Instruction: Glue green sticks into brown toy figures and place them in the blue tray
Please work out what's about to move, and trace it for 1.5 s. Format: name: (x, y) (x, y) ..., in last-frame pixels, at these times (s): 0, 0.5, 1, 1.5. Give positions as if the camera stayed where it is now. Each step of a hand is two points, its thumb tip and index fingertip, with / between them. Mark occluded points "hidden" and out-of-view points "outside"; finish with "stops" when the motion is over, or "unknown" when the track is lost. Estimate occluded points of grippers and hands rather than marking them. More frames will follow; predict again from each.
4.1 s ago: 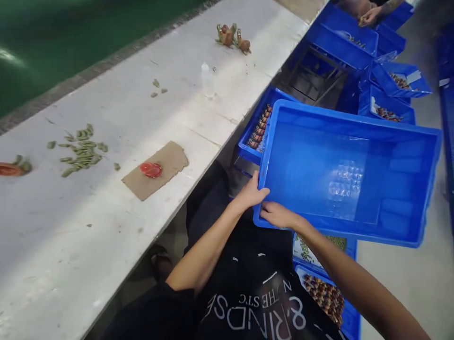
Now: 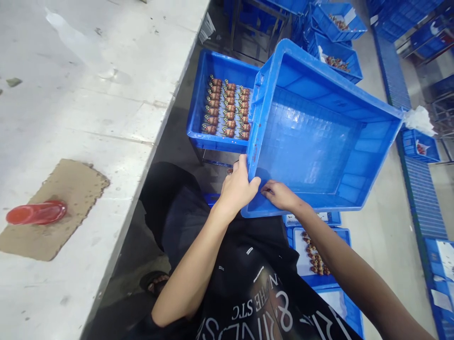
empty blue plastic tray: (319, 135) (316, 136) (317, 138) (321, 150)
small bunch of green sticks: hidden (272, 190) (278, 198) hidden
left hand: (253, 178)/(249, 161) (256, 177)/(251, 159) (256, 172)/(253, 156) (255, 167)/(250, 151)
right hand: (263, 192)/(259, 194) (265, 196)/(265, 195) (268, 198)/(276, 203) (289, 178)/(298, 198)

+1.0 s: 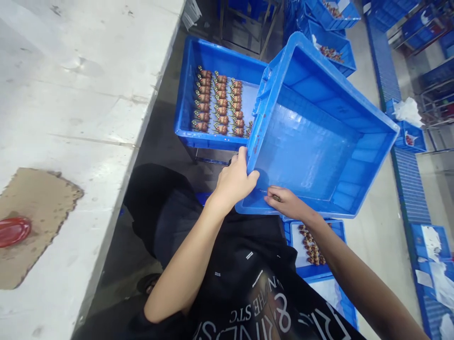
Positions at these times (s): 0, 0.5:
empty blue plastic tray: (316, 134) (320, 147)
right hand: (265, 197)/(274, 202) (286, 176)/(296, 196)

